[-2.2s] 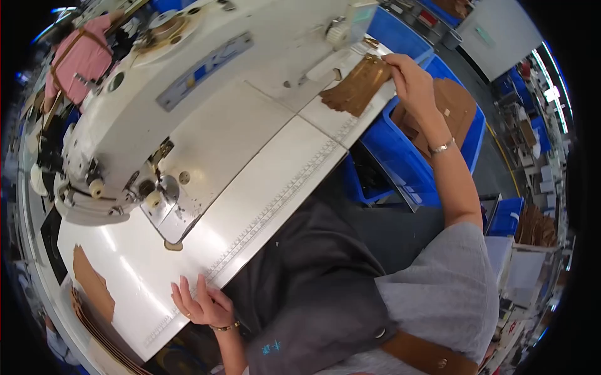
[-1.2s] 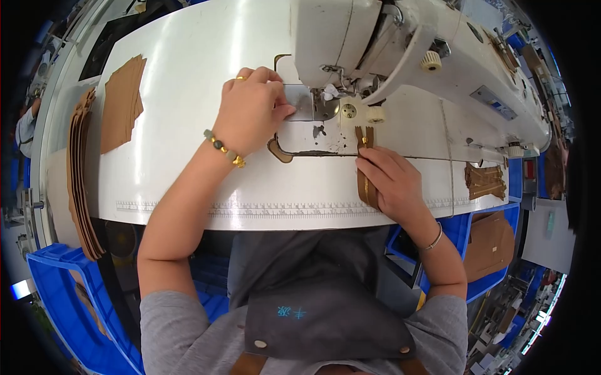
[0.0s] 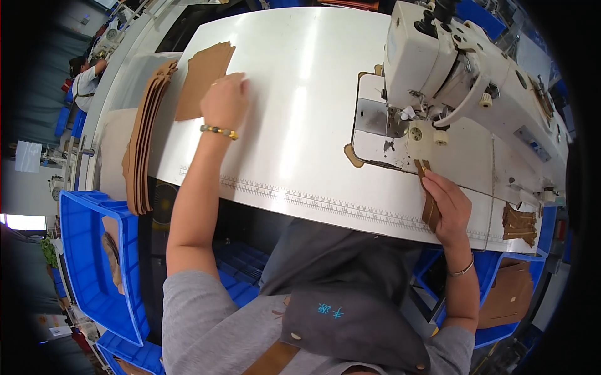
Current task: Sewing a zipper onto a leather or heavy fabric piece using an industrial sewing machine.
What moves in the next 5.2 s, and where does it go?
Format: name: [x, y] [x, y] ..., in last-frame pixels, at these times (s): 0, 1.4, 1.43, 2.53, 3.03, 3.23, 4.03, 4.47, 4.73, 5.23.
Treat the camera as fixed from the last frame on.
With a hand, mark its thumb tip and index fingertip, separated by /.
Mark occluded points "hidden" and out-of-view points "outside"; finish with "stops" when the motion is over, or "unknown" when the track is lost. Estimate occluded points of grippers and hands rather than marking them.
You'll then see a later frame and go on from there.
brown zipper with gold teeth: [430, 197] [416, 206] [414, 206] [404, 195] stops
small brown rectangular fabric piece: [202, 82] [349, 184] [353, 186] [392, 188] stops
left hand: [243, 80]/[242, 80] [311, 176]/[304, 163] [315, 178]/[308, 166] [368, 172]/[383, 140] [373, 167]/[384, 137] [375, 125]/[377, 112] [364, 113]/[363, 110] [385, 122]/[380, 113] [372, 114]/[370, 113] [361, 125]/[363, 109]
right hand: [423, 193]/[426, 180] [416, 204]/[406, 186] [415, 202]/[404, 185] [397, 167]/[394, 145] [399, 164]/[394, 148] stops

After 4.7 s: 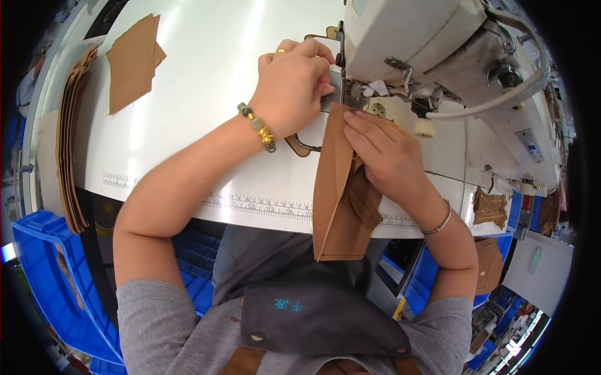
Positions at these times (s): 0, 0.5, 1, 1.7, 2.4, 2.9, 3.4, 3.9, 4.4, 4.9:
brown zipper with gold teeth: [362, 190] [360, 188] [369, 182] [366, 211] [345, 262] [354, 171] [344, 167] [339, 172] [339, 170] [340, 176]
small brown rectangular fabric piece: [347, 183] [346, 182] [357, 172] [357, 168] [357, 172] [359, 168] [357, 168] [355, 170] [355, 169] [357, 178]
left hand: [322, 86]/[319, 85] [307, 100]/[310, 81] [337, 158]/[341, 106] [299, 246]/[316, 227] [330, 164]/[340, 115] [326, 170]/[332, 126] [320, 170]/[340, 113] [314, 170]/[337, 114] [313, 170]/[335, 116] [315, 177]/[336, 121]
right hand: [359, 144]/[350, 128] [358, 145]/[351, 130] [365, 137]/[353, 113] [352, 186]/[334, 169] [341, 256]/[335, 237] [354, 155]/[350, 137] [348, 151]/[344, 130] [347, 152]/[348, 125] [348, 151]/[351, 125] [349, 163]/[350, 132]

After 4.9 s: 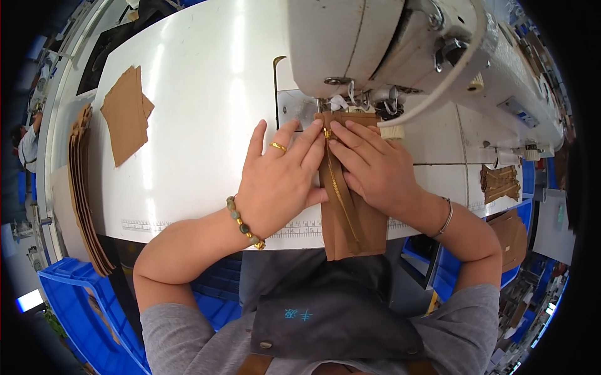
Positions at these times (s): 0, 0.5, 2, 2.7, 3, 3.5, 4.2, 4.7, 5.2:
brown zipper with gold teeth: [336, 187] [337, 181] [338, 175] stops
left hand: [314, 192]/[321, 135] [319, 186]/[321, 128] [322, 176]/[323, 125] [319, 175]/[323, 123] [314, 177]/[334, 143] [313, 189]/[331, 161] [315, 192]/[334, 163] [314, 194]/[333, 164] [319, 207]/[336, 185]
right hand: [343, 173]/[337, 143] [344, 167]/[335, 137] [344, 159]/[336, 130] [343, 157]/[337, 128] [346, 186]/[345, 156] [333, 251]/[339, 237] [335, 154]/[335, 129] [337, 154]/[332, 133] [334, 168]/[331, 133]

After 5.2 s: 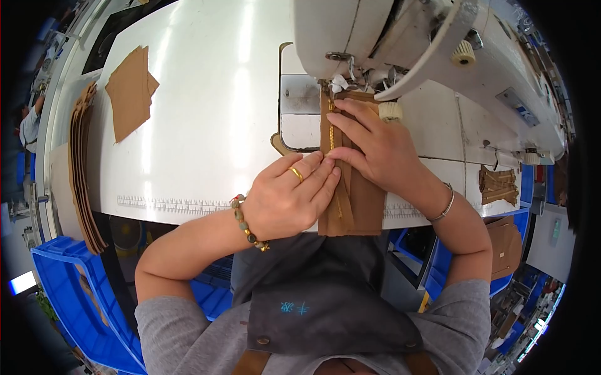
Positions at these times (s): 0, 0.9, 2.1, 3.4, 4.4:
brown zipper with gold teeth: [333, 161] [333, 162] [333, 159] [332, 193] [329, 172]
small brown rectangular fabric piece: [353, 164] [353, 164] [353, 162] [378, 213] [376, 210]
large brown leather panel with slot: hidden hidden [134, 180] [297, 223] [296, 211]
left hand: [316, 191]/[334, 170] [317, 245]/[324, 206] [139, 198]/[133, 153] [329, 160]/[349, 115] [315, 139]/[323, 105]
right hand: [333, 154]/[332, 119] [333, 181]/[330, 125] [331, 177]/[333, 120] [346, 161]/[337, 131] [350, 157]/[341, 127]

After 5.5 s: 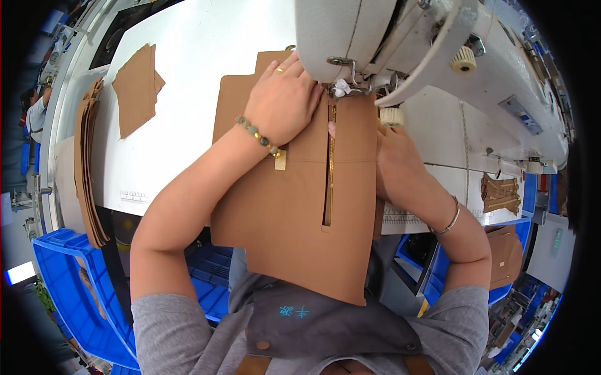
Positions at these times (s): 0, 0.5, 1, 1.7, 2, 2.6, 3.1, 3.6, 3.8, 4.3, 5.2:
small brown rectangular fabric piece: [378, 214] [379, 213] [380, 213] [381, 211] [380, 211] [382, 212] [381, 212] [385, 203] [388, 179] [383, 203] [388, 174]
left hand: [318, 89]/[314, 74] [316, 148]/[320, 109] [319, 150]/[323, 111] [319, 146]/[324, 108] [319, 147]/[326, 111] [319, 145]/[326, 112] [318, 144]/[326, 111] [322, 147]/[327, 111] [323, 150]/[327, 111] [328, 153]/[330, 112] [328, 149]/[329, 107]
right hand: [351, 160]/[331, 126] [350, 162]/[333, 126] [351, 162]/[334, 129] [350, 160]/[334, 128] [351, 160]/[334, 130] [352, 162]/[334, 130] [352, 162]/[335, 126] [361, 163]/[353, 141] [390, 124]/[399, 118] [345, 152]/[344, 110] unknown

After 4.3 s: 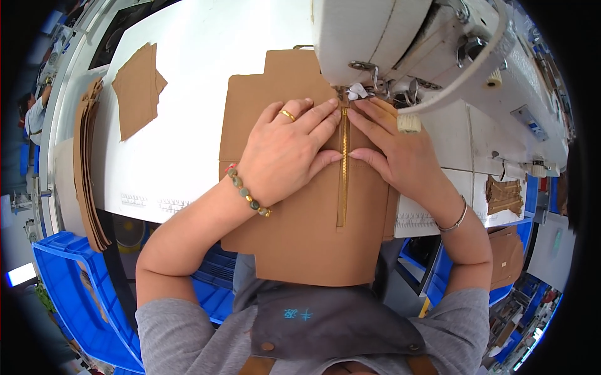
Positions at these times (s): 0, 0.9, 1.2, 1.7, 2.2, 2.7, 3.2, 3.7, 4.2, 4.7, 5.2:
small brown rectangular fabric piece: [391, 206] [396, 177] [396, 177] [396, 177] [396, 177] [396, 177] [396, 177] [394, 204] [394, 206] [394, 202] [393, 200]
left hand: [335, 156]/[338, 113] [335, 151]/[337, 109] [338, 152]/[338, 110] [340, 153]/[339, 109] [342, 161]/[336, 110] [338, 156]/[333, 106] [336, 160]/[331, 109] [336, 164]/[330, 109] [335, 168]/[335, 114] [334, 161]/[334, 110] [334, 156]/[334, 105]

